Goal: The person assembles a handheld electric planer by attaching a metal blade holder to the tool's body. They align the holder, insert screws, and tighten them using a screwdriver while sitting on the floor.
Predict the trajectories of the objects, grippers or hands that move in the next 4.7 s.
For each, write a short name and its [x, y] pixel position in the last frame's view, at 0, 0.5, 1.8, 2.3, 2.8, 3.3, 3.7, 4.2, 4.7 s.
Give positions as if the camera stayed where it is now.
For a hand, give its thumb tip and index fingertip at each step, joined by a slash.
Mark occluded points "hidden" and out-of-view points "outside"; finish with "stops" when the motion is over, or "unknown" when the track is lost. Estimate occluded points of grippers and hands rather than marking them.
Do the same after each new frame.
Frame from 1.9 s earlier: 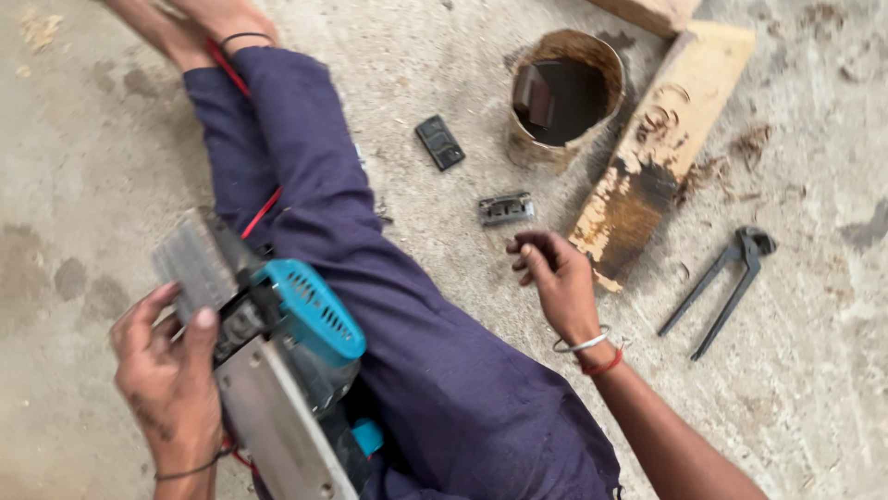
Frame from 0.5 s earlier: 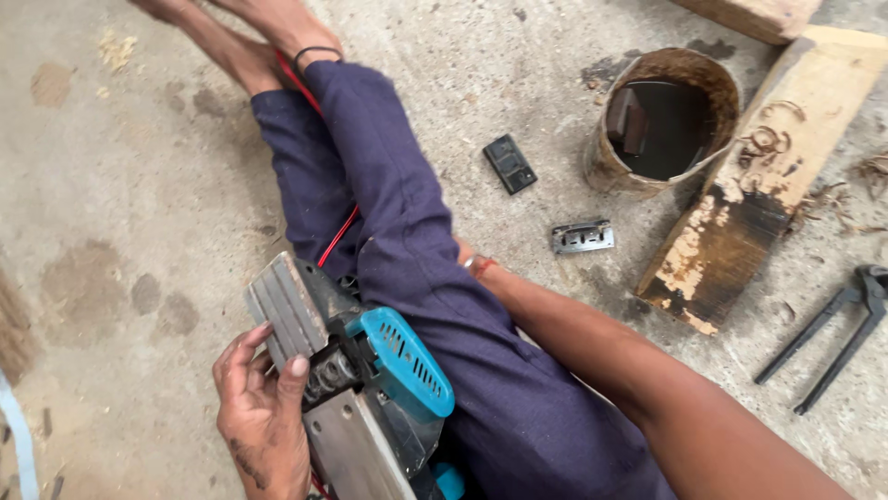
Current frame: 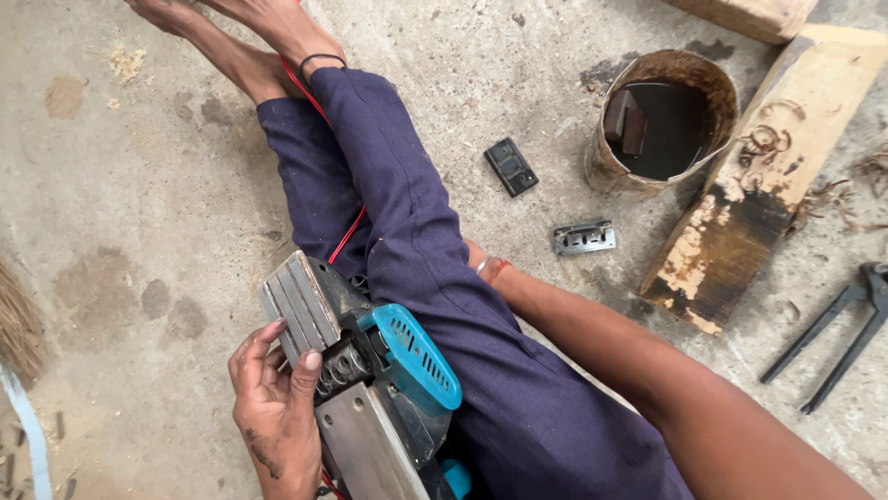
blue and silver electric planer: [361, 386] [368, 382] [426, 371] [422, 379] [415, 369] stops
metal blade holder plate: hidden hidden hidden hidden hidden [530, 202] [425, 272] [455, 191] [485, 171]
left hand: [312, 349]/[280, 324] [320, 341]/[290, 315] [391, 310]/[358, 273] [384, 314]/[359, 280] [379, 330]/[360, 286] [327, 314]/[330, 270] [345, 267]/[420, 238] [338, 301]/[367, 291] [307, 323]/[345, 318]
right hand: [409, 260]/[391, 236] [436, 270]/[418, 248] [512, 236]/[493, 222] [520, 249]/[497, 225] [519, 235]/[506, 225] [523, 197]/[520, 189] [438, 282]/[414, 274] [464, 204]/[444, 199] [507, 176]/[489, 176]

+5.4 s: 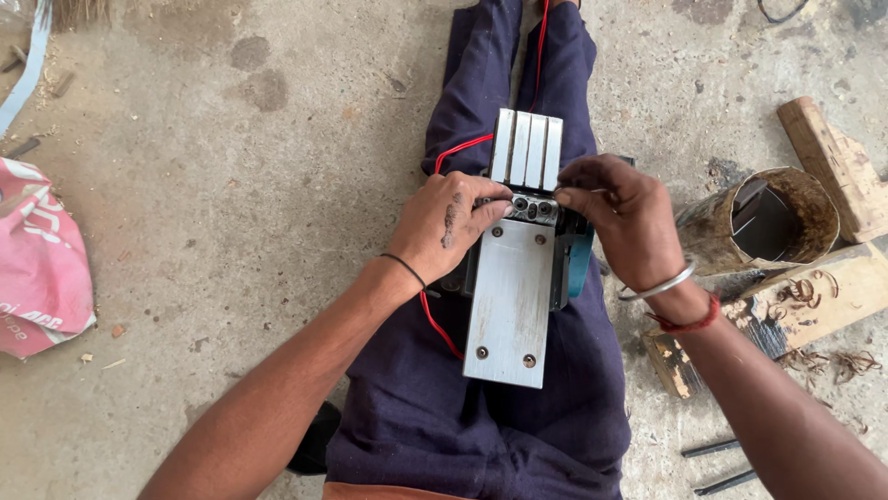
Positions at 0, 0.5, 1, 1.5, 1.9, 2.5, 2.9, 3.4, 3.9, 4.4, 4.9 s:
metal blade holder plate: [544, 203] [529, 206] [522, 206] stops
right hand: [562, 199]/[564, 180] [556, 205]/[553, 184] [553, 210]/[547, 192] [533, 211]/[557, 201] [531, 219]/[556, 195] [523, 208]/[553, 197] [521, 206]/[554, 199] [525, 207]/[558, 200] [526, 212]/[546, 189] [531, 205]/[553, 196] [532, 205]/[563, 203]

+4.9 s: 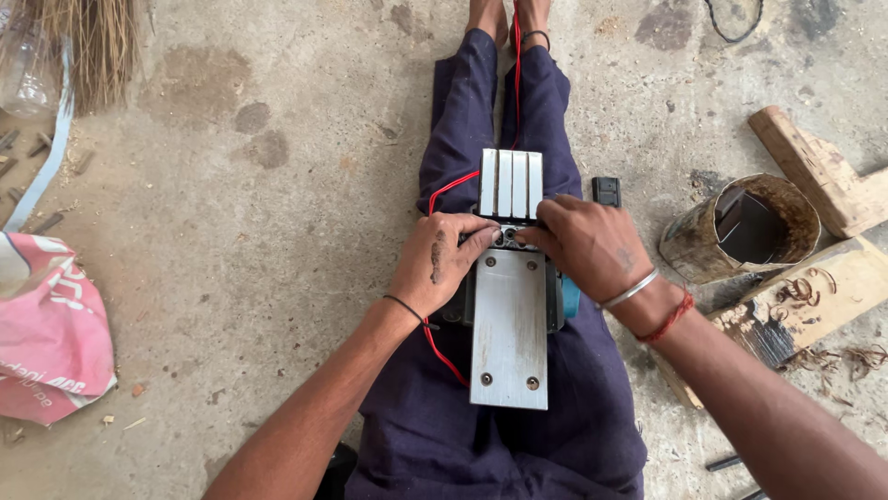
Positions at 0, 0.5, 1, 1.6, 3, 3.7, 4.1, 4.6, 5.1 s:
bunch of small screws: hidden hidden hidden [459, 231] hidden [486, 224] stops
left hand: [498, 233]/[497, 230] [499, 230]/[499, 223] [497, 232]/[495, 231] [429, 178]/[495, 210] [473, 212]/[498, 216] [473, 216]/[504, 225] [468, 210]/[499, 226] [475, 217]/[502, 223] [477, 217]/[501, 220]
right hand: [524, 235]/[553, 230] [529, 241]/[535, 217] [528, 238]/[555, 230] [529, 233]/[547, 229] [533, 237]/[547, 230] [530, 239]/[544, 228] [526, 234]/[548, 228] [529, 237]/[538, 218] [529, 234]/[544, 222]

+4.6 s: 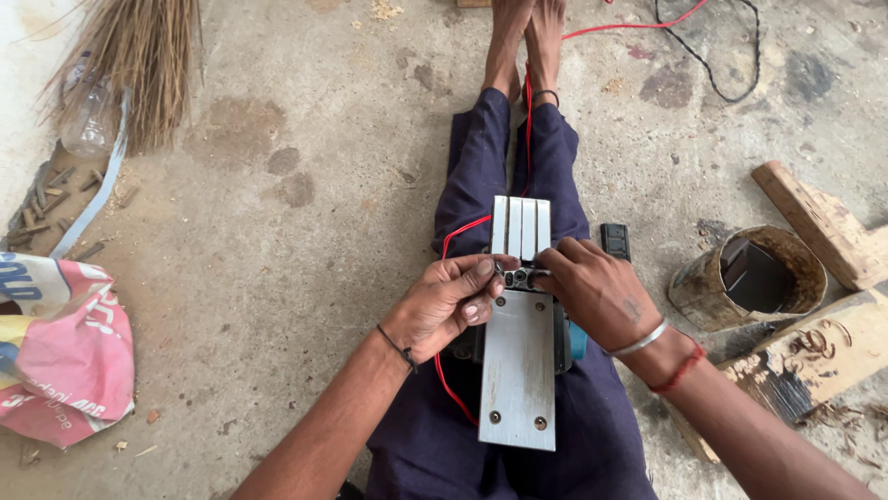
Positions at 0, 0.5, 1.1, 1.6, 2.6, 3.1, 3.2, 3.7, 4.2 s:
blue and silver electric planer: [520, 317] [520, 315] [520, 308] [519, 306] [521, 296] [522, 294] [521, 295] [521, 305] [522, 313]
left hand: [486, 263]/[512, 268] [488, 262]/[511, 266] [487, 247]/[512, 254] [485, 257]/[507, 261] [490, 254]/[496, 254] [489, 252]/[498, 257] [492, 253]/[498, 257] [495, 262]/[502, 266] [498, 268]/[504, 274]

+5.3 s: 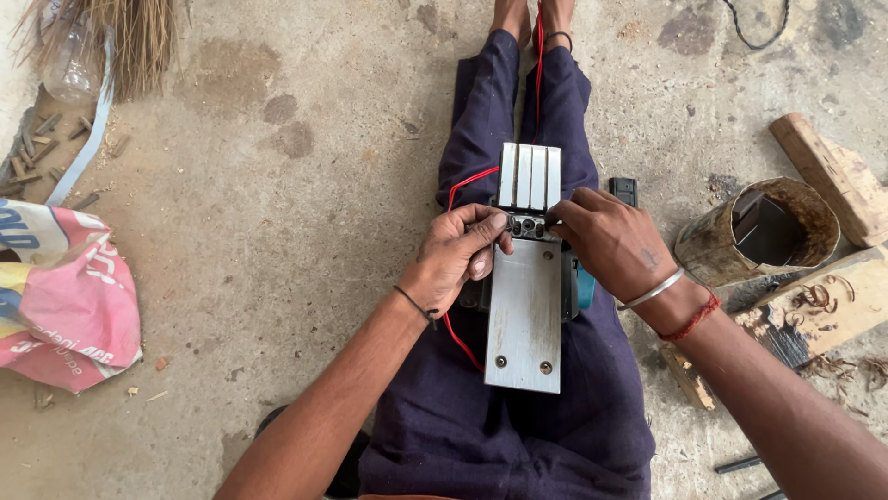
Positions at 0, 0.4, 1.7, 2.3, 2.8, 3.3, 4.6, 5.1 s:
right hand: [552, 228]/[557, 215] [553, 228]/[559, 216] [518, 233]/[518, 215] [554, 235]/[530, 218] [523, 228]/[547, 220] [513, 229]/[538, 218] stops

